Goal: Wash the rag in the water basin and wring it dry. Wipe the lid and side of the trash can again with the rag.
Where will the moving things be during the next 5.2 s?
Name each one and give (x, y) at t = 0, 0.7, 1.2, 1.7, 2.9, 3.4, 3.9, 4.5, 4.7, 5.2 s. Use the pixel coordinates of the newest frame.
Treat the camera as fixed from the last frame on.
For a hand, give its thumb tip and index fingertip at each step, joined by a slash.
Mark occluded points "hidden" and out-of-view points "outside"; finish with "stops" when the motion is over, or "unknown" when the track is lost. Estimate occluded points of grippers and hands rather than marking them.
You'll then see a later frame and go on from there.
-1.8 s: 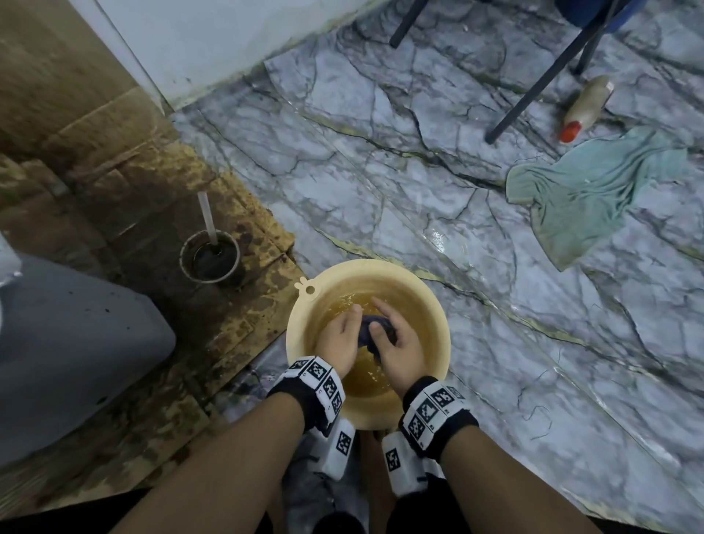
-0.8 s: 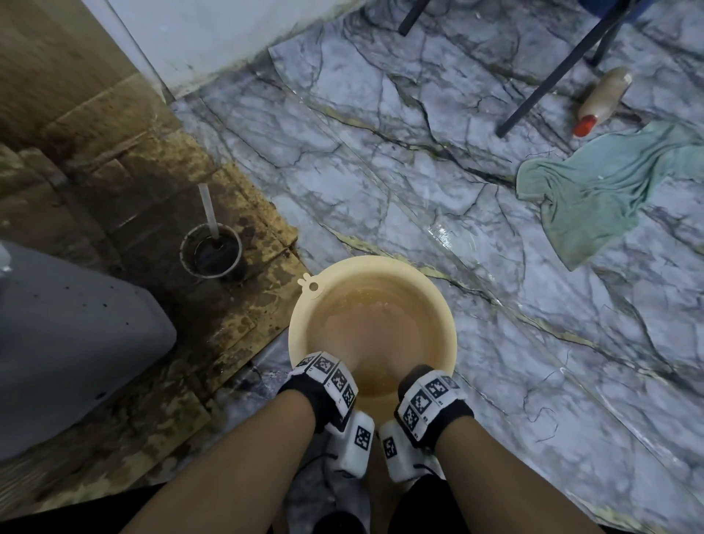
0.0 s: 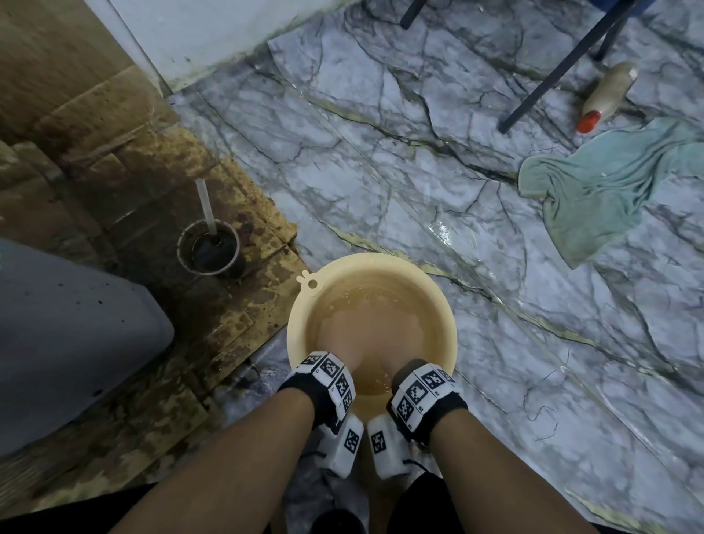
dark blue rag: hidden (376, 339) (382, 332) (389, 351) outside outside outside outside outside outside
left hand: (361, 298)/(363, 336) (369, 300)/(361, 335) (353, 312)/(360, 301) (362, 307)/(367, 279) outside outside outside outside outside outside
right hand: (381, 296)/(377, 334) (379, 298)/(373, 337) (384, 322)/(383, 314) (373, 335)/(369, 304) outside outside (21, 240)/outside outside outside outside

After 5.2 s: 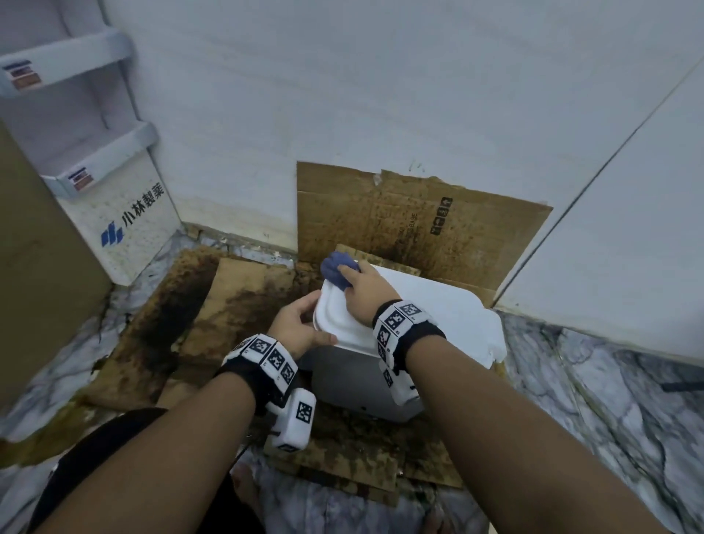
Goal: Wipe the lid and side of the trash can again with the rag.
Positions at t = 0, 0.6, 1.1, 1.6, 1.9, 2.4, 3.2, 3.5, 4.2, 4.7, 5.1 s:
dark blue rag: (338, 269) (329, 277) (327, 280) (322, 301) (324, 318) (333, 305) (317, 337) (321, 297) (323, 290) (330, 336) (362, 282)
left hand: (339, 342)/(331, 293) (339, 343)/(329, 298) (337, 341)/(324, 300) (337, 341)/(314, 300) (339, 346)/(326, 297) (330, 301)/(313, 255) (315, 318)/(317, 303) (330, 306)/(327, 286) (322, 290)/(326, 278) (329, 354)/(333, 330) (357, 287)/(364, 264)
right hand: (349, 288)/(343, 268) (341, 276)/(326, 277) (343, 278)/(331, 279) (340, 294)/(325, 301) (338, 306)/(324, 316) (351, 299)/(334, 283) (459, 332)/(461, 313) (455, 334)/(461, 312) (455, 334)/(463, 312) (455, 334)/(463, 312) (468, 341)/(479, 316)

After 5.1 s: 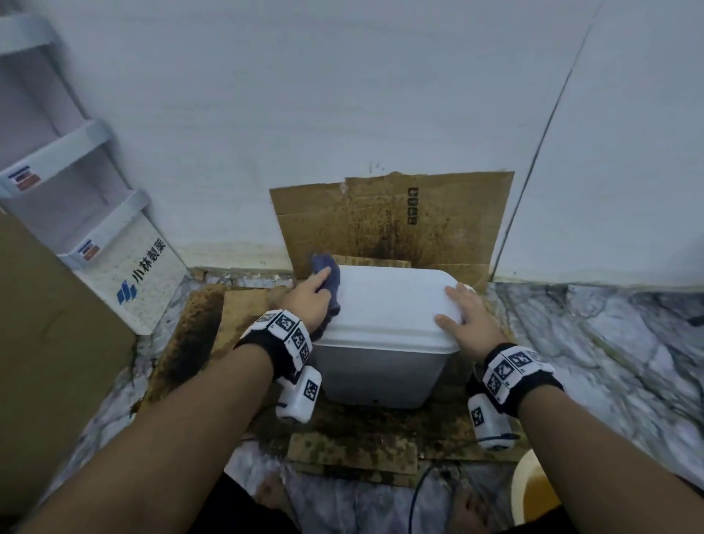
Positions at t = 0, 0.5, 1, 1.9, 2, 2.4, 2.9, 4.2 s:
dark blue rag: (327, 282) (376, 297) (446, 296) (400, 321) (410, 312) (468, 342) (484, 377) (464, 376)
left hand: (322, 287)/(327, 265) (399, 310)/(394, 286) (472, 321)/(469, 287) (384, 345)/(406, 322) (403, 339)/(414, 310) (480, 365)/(473, 323) (450, 325)/(444, 295) (441, 324)/(436, 291)
right hand: (436, 314)/(445, 289) (469, 336)/(464, 297) (489, 341)/(478, 301) (473, 339)/(471, 309) (467, 335)/(467, 307) (487, 320)/(473, 308) (493, 342)/(490, 328) (476, 327)/(463, 319)

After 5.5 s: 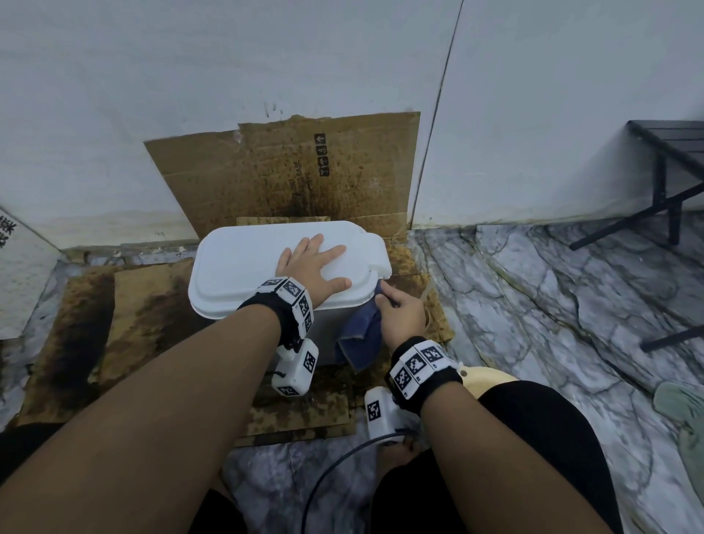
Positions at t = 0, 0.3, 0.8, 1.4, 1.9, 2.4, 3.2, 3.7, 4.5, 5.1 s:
dark blue rag: (361, 333) (351, 346) (344, 353) (302, 355) (258, 357) (310, 361) (330, 347) (304, 353) (237, 377) (388, 343)
left hand: (349, 278)/(342, 243) (348, 277)/(341, 242) (340, 266)/(334, 237) (228, 277)/(210, 252) (223, 280)/(208, 257) (224, 280)/(208, 257) (223, 282)/(210, 257) (220, 283)/(210, 258) (221, 281)/(209, 259) (328, 267)/(323, 241)
right hand: (381, 294)/(381, 280) (371, 306)/(374, 293) (364, 312)/(367, 299) (326, 313)/(334, 303) (287, 316)/(293, 312) (336, 324)/(336, 317) (358, 310)/(361, 300) (337, 312)/(340, 302) (247, 332)/(250, 315) (402, 316)/(395, 299)

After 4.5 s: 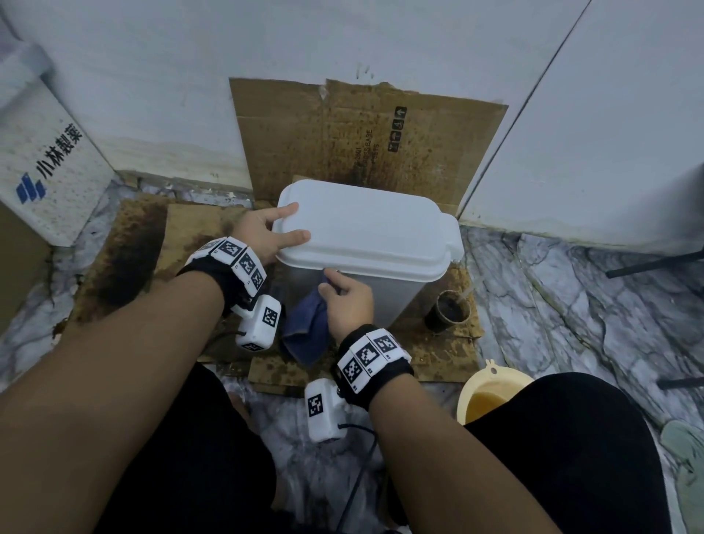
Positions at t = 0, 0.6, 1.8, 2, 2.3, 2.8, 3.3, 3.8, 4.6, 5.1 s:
dark blue rag: (307, 326) (450, 325) (362, 240) (315, 216) (296, 221) (296, 193) (324, 210) (348, 224) (345, 208) (295, 186)
gray trash can with white lid: (365, 251) (365, 251) (281, 238) (263, 235) (263, 234) (264, 233) (268, 229) (273, 228) (270, 226) (265, 225)
left hand: (314, 232)/(296, 208) (416, 240)/(413, 213) (291, 200)/(294, 150) (273, 202)/(279, 151) (263, 198)/(266, 150) (259, 198)/(265, 148) (254, 190)/(249, 144) (235, 183)/(229, 145) (244, 192)/(239, 144) (236, 189)/(232, 141)
right hand: (324, 286)/(326, 271) (470, 303)/(463, 285) (371, 221)/(362, 216) (329, 185)/(319, 186) (307, 199)/(287, 183) (291, 205)/(288, 168) (318, 220)/(321, 200) (348, 231)/(351, 223) (361, 180)/(357, 171) (303, 184)/(291, 173)

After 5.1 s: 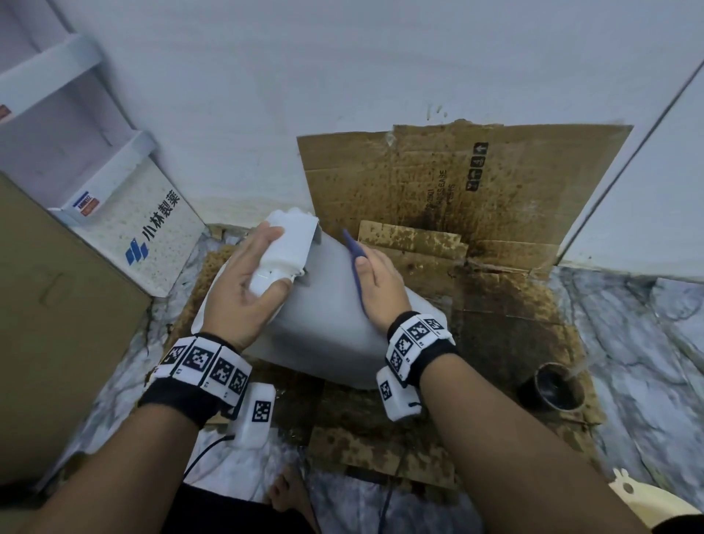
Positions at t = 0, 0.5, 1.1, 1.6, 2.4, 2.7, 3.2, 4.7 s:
dark blue rag: (354, 255) (437, 322) (480, 293) (555, 336) (495, 278) (395, 258) (369, 298) (503, 331)
gray trash can with white lid: (319, 306) (332, 310) (371, 324) (417, 328) (422, 337) (406, 335) (439, 339) (435, 366)
left hand: (285, 278)/(280, 228) (282, 282)/(280, 233) (422, 305)/(413, 243) (551, 374)/(547, 300) (344, 348)/(341, 292) (342, 349)/(334, 291) (353, 361)/(338, 301) (360, 398)/(334, 311)
right hand: (363, 255)/(351, 239) (445, 309)/(439, 309) (508, 267)/(488, 246) (567, 329)/(562, 306) (469, 288)/(477, 263) (366, 268)/(372, 244) (341, 328)/(333, 299) (456, 341)/(448, 307)

